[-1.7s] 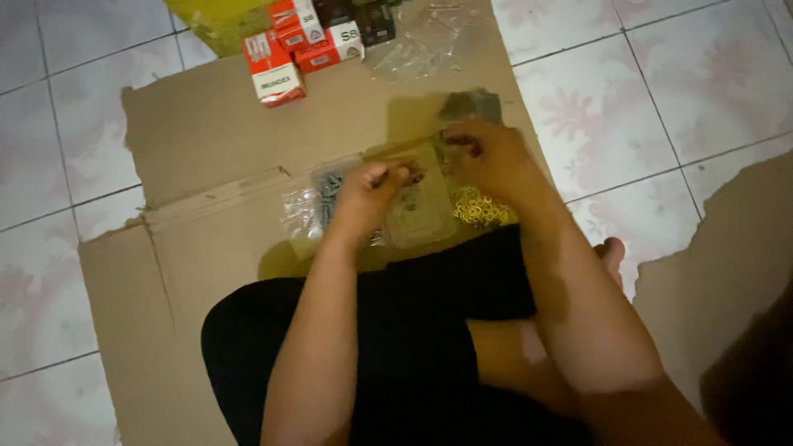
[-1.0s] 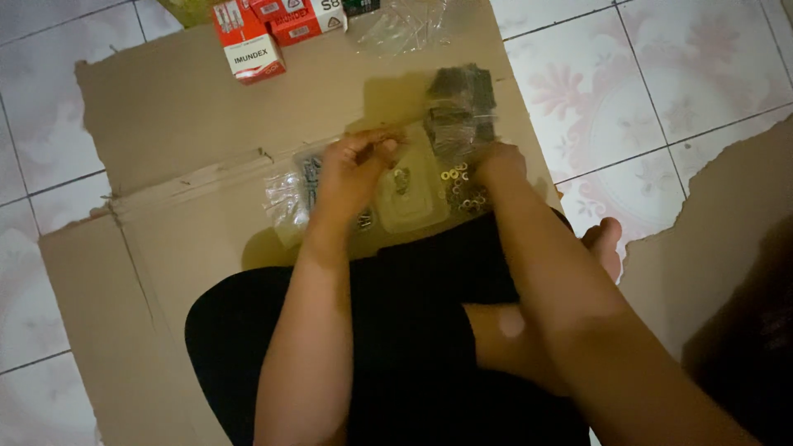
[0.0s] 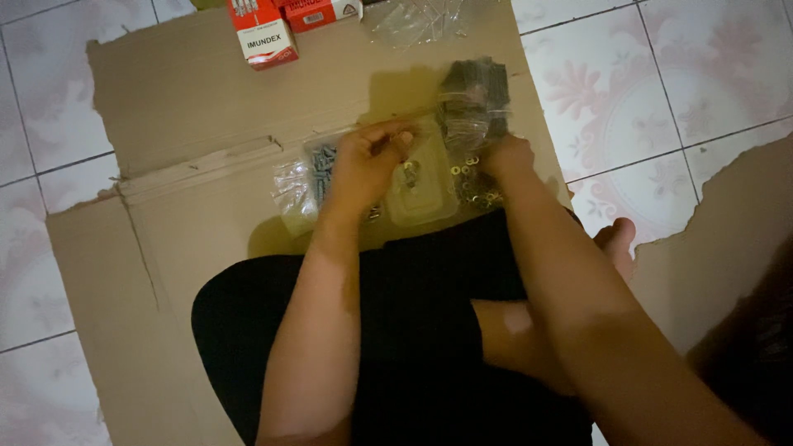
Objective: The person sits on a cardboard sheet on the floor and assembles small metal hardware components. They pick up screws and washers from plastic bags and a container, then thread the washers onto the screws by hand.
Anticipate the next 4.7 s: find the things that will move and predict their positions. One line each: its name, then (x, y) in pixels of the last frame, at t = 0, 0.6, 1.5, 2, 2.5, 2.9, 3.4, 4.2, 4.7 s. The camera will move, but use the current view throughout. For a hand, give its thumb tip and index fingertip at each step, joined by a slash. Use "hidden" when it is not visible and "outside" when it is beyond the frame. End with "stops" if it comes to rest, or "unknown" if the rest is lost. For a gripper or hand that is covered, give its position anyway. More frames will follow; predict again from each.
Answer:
small metal screw: (400, 135) (406, 137) (422, 152) stops
brass washer: hidden (485, 119) (439, 150) (437, 151) (440, 150) (439, 146) (440, 146) (434, 149) (434, 143)
left hand: (414, 135)/(418, 126) (421, 137)/(422, 127) (430, 157)/(429, 147) (432, 164)/(432, 152) (428, 160)/(429, 146) (426, 151)/(429, 143) (425, 154)/(431, 142) (426, 159)/(430, 154) (421, 150)/(424, 146)
right hand: (481, 146)/(500, 151) (482, 140)/(486, 131) (447, 154)/(446, 135) (449, 154)/(447, 137) (448, 155)/(445, 144) (444, 149)/(442, 135) (450, 154)/(451, 142) (437, 157)/(437, 144) (444, 149)/(441, 138)

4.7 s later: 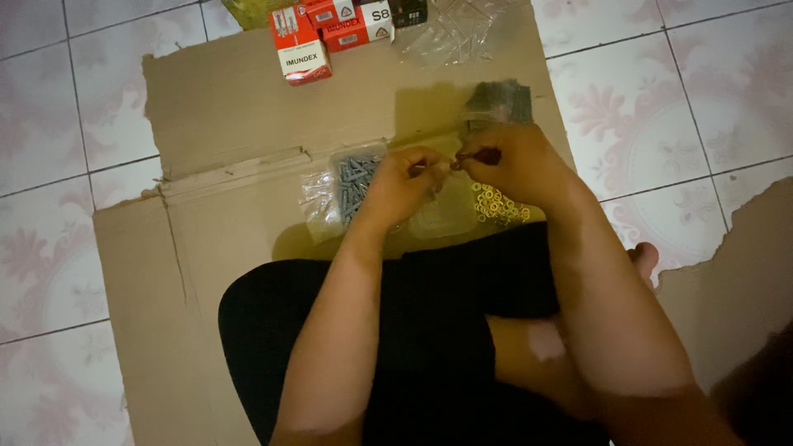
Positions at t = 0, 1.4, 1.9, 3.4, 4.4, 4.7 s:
right hand: (466, 168)/(463, 157) (462, 161)/(457, 152) (462, 164)/(461, 153) (462, 181)/(460, 174) (452, 165)/(454, 156) (452, 161)/(451, 154)

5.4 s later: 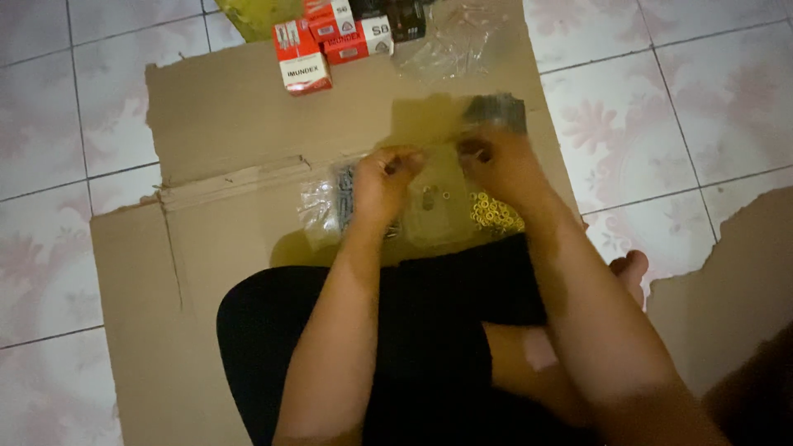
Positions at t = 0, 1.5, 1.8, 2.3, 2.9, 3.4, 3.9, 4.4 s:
small metal screw: (415, 159) (426, 167) (420, 168) (420, 166) (427, 167) (431, 168) (425, 171) (427, 174)
left hand: (422, 151)/(420, 149) (442, 177)/(439, 170) (432, 170)/(433, 165) (425, 169)/(427, 161) (435, 173)/(437, 161) (435, 175)/(438, 169) (435, 175)/(436, 167) (438, 179)/(435, 179)
right hand: (461, 159)/(458, 140) (451, 169)/(448, 160) (493, 146)/(503, 136) (506, 179)/(519, 179) (469, 193)/(508, 183) (501, 179)/(513, 182) (526, 172)/(540, 176) (441, 164)/(442, 146)

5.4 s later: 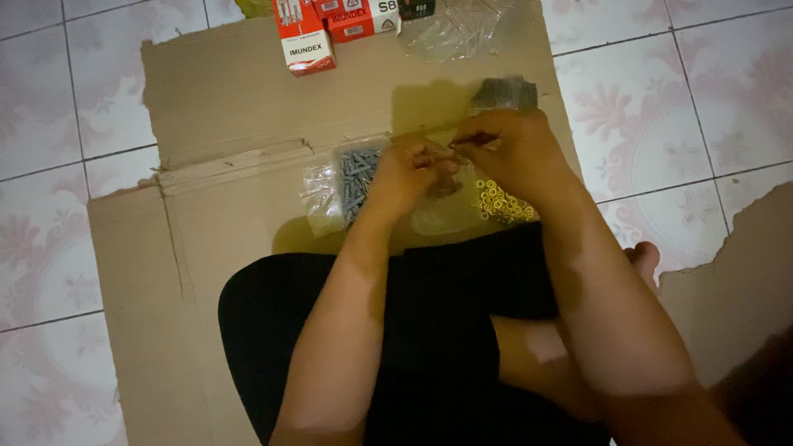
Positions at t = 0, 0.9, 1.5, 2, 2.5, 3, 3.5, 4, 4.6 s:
small metal screw: (447, 156) (451, 152) (451, 151) (435, 137) (439, 152) (438, 161) hidden hidden hidden
brass washer: (454, 147) (461, 149) (461, 152) (440, 137) (444, 152) (444, 162) hidden hidden hidden
left hand: (460, 166)/(455, 156) (454, 159)/(448, 146) (454, 156)/(450, 143) (442, 139)/(441, 133) (436, 154)/(436, 143) (449, 185)/(441, 160) (451, 184)/(442, 182) (449, 182)/(449, 177) (438, 182)/(425, 191)
right hand: (464, 151)/(457, 135) (471, 145)/(465, 133) (470, 138)/(461, 121) (475, 136)/(473, 113) (470, 147)/(472, 143) (453, 164)/(451, 165) (497, 170)/(505, 142) (516, 179)/(515, 164) (495, 169)/(502, 156)

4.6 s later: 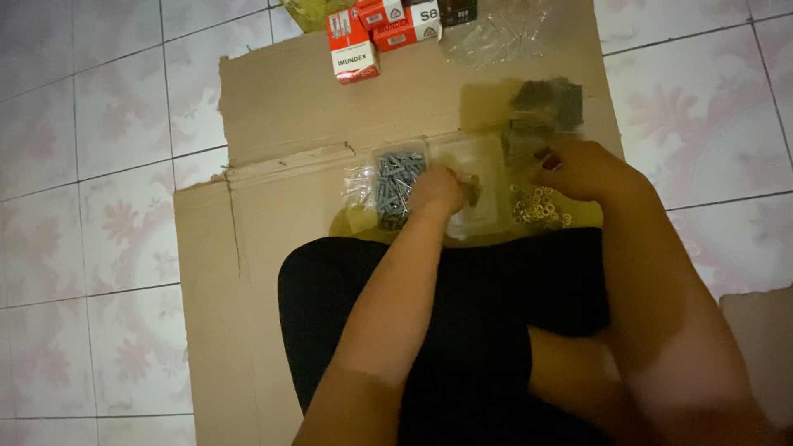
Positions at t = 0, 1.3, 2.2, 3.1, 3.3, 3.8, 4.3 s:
left hand: (466, 183)/(455, 192) (447, 176)/(439, 181) (447, 185)/(439, 178) (477, 226)/(467, 220) (464, 236)/(448, 239) (445, 236)/(430, 241) (441, 198)/(431, 208)
right hand: (527, 172)/(539, 159) (512, 172)/(519, 157) (510, 176)/(510, 157) (476, 217)/(481, 213) (476, 230)/(488, 232) (496, 230)/(507, 226) (492, 222)/(498, 215)

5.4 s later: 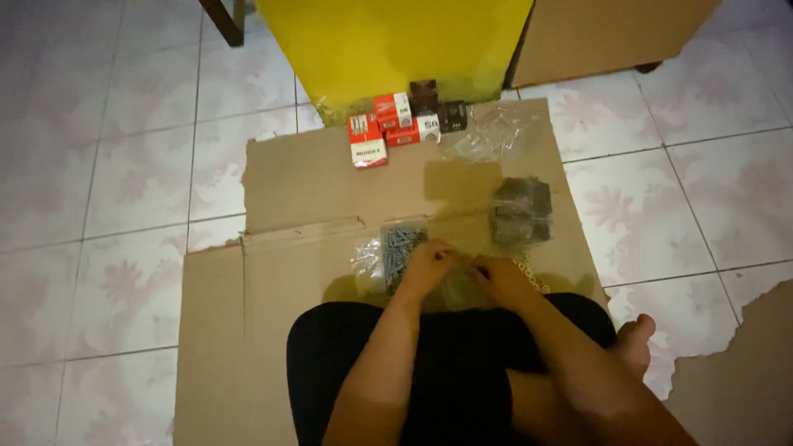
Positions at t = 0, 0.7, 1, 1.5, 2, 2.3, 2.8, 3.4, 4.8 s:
left hand: (457, 254)/(456, 253) (440, 258)/(439, 273) (450, 264)/(450, 264) (454, 293)/(451, 294) (435, 280)/(427, 287) (446, 272)/(439, 277) (438, 296)/(430, 299) (447, 284)/(436, 284) (458, 305)/(447, 300)
right hand: (468, 270)/(470, 270) (464, 279)/(469, 279) (468, 285)/(465, 275) (480, 291)/(475, 287) (502, 271)/(503, 277) (490, 278)/(501, 288) (489, 292)/(500, 294) (484, 292)/(489, 288) (482, 302)/(492, 298)

